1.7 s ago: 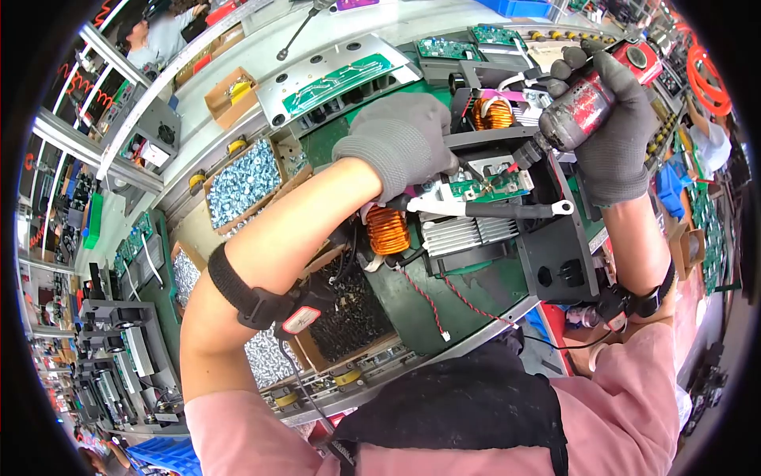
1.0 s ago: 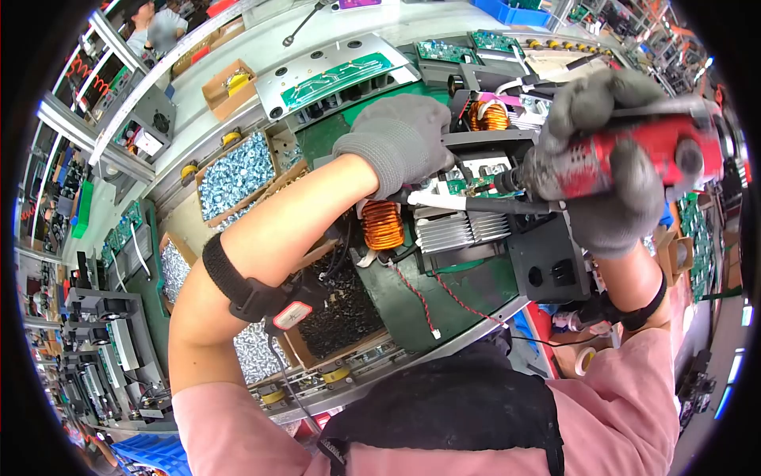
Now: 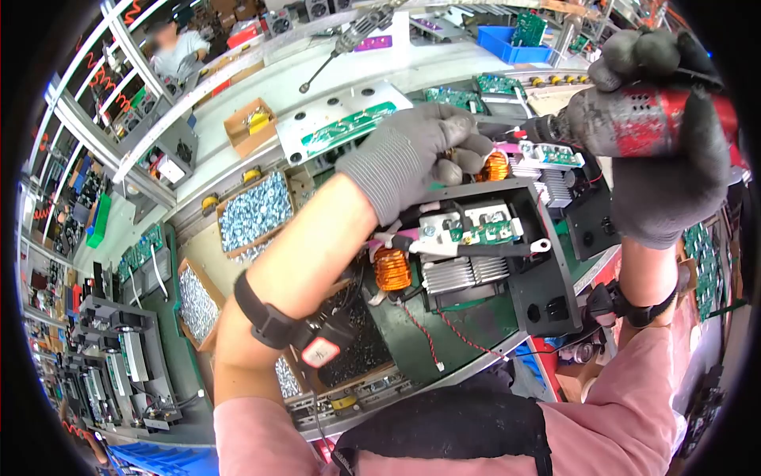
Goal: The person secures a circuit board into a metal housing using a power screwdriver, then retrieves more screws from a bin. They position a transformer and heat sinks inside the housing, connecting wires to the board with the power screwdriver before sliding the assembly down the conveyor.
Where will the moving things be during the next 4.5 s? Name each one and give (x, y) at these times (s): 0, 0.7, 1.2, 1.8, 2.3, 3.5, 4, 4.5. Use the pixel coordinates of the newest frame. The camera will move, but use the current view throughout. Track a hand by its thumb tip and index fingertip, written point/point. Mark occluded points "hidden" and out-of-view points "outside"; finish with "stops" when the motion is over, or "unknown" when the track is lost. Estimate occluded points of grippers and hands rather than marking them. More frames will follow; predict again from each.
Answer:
red power screwdriver: (636, 123) (681, 184) (693, 186) (669, 221) (598, 157) (572, 145) (643, 145) (696, 162)
left hand: (461, 124)/(474, 130) (503, 168)/(517, 157) (525, 247)/(518, 232) (489, 156)/(480, 164) (467, 225)/(463, 208) (418, 209)/(399, 203) (425, 204)/(416, 190) (586, 121)/(584, 133)
right hand: (717, 128)/(678, 41) (702, 214)/(706, 110) unknown

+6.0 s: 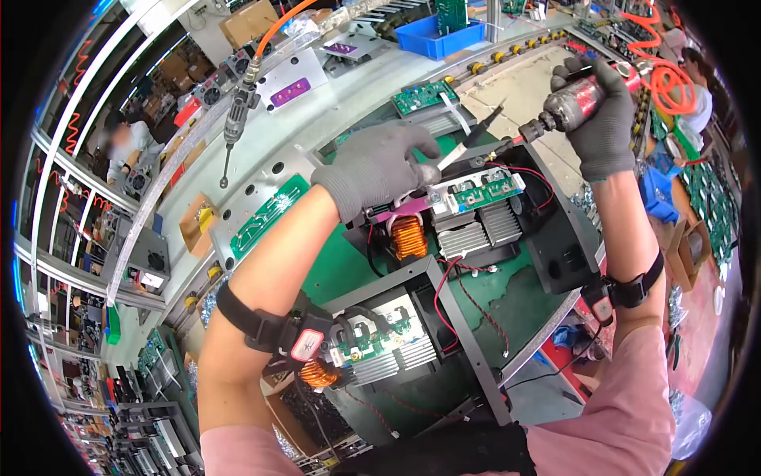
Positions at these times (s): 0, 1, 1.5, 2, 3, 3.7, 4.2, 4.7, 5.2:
red power screwdriver: (583, 98) (577, 101) (555, 96) (547, 94) (499, 97) (498, 119) (502, 72) (677, 102) (691, 117)
left hand: (425, 175)/(420, 155) (445, 193)/(442, 174) (447, 182)/(429, 153) (452, 174)/(424, 148) (454, 173)/(425, 147) (454, 173)/(430, 148) (433, 156)/(426, 133) (439, 102)/(458, 115) (460, 88)/(485, 132)
right hand: (597, 60)/(576, 59) (587, 63)/(564, 66) (560, 50)/(538, 55) (547, 58)/(527, 54) (472, 73)/(464, 43) (500, 108)/(458, 64) (483, 45)/(456, 26) unknown

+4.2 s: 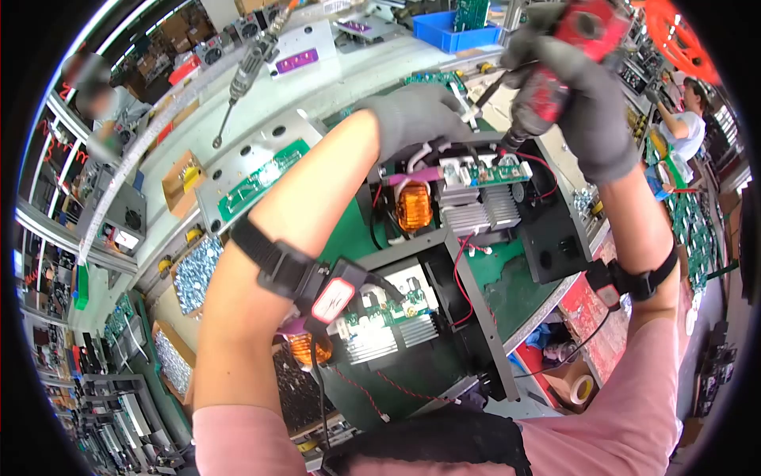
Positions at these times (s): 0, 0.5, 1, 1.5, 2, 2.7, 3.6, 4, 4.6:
red power screwdriver: (559, 69) (692, 123) (703, 135) (685, 141) (669, 91) (595, 107) (558, 111) (567, 118) (603, 104)
left hand: (456, 135)/(448, 114) (487, 82)/(496, 99) (510, 75)/(518, 119) (521, 87)/(518, 141) (493, 95)/(491, 85) (487, 160)/(471, 149) (482, 136)/(474, 125) (475, 158)/(460, 144) (455, 159)/(452, 153)

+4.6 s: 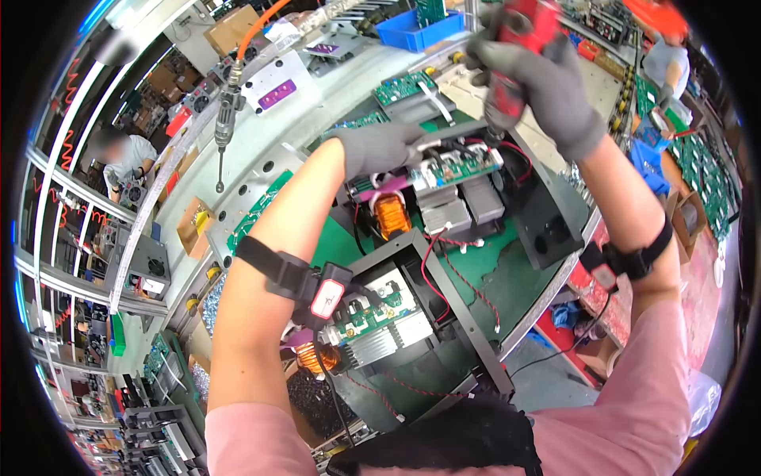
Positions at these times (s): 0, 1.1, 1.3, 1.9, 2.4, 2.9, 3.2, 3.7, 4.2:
red power screwdriver: (515, 62) hidden hidden hidden (619, 291) stops
metal housing with board, coil and heat sinks: (395, 326) (395, 326) (395, 326) (395, 326) (395, 326) (366, 346) (401, 336) (402, 339) (496, 249)
metal housing with board, coil and heat sinks: (464, 190) (440, 222) (441, 204) (459, 188) (375, 260) (335, 278) (464, 160) (452, 205) (509, 138)
green conveyor pallet with parts: (363, 244) (363, 244) (363, 244) (363, 244) (363, 244) (363, 244) (363, 244) (363, 244) (435, 196)
left hand: (419, 159)/(420, 154) (373, 191)/(377, 161) (308, 199)/(306, 158) (269, 386)/(247, 356) (293, 403)/(279, 384) (292, 379)/(258, 352) (341, 359)/(313, 336) (340, 355)/(320, 334) (431, 279)/(406, 248)
right hand: (494, 46)/(480, 23) (536, 206)/(546, 173) (442, 181)/(451, 150) (565, 216)/(567, 183) (518, 292)/(458, 273) (436, 356)/(398, 328) (571, 90)/(554, 82) (566, 196)/(572, 195) (501, 354)/(504, 325)

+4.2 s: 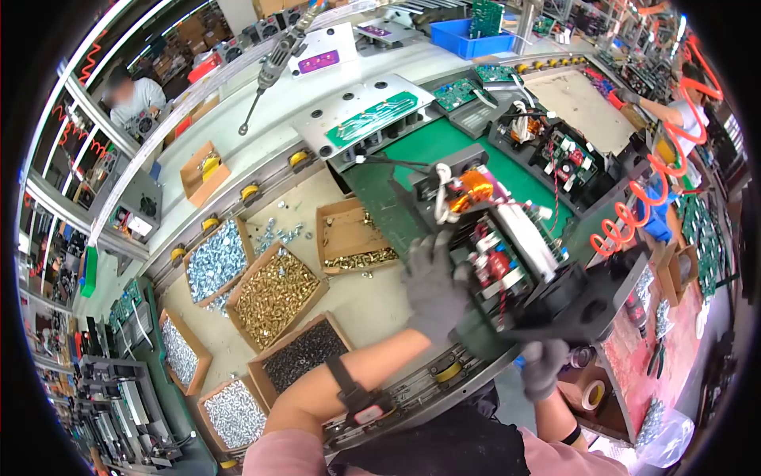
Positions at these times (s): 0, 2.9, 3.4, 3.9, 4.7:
metal housing with board, coil and heat sinks: (517, 256) (614, 126) stops
green conveyor pallet with parts: (476, 190) (577, 120) stops
green conveyor pallet with parts: (137, 387) (137, 387) (137, 387) (137, 387) (165, 367)
left hand: (460, 270)/(443, 233) (185, 431)/(174, 419) unknown
right hand: (516, 354)/(523, 327) (535, 282)/(543, 261) unknown

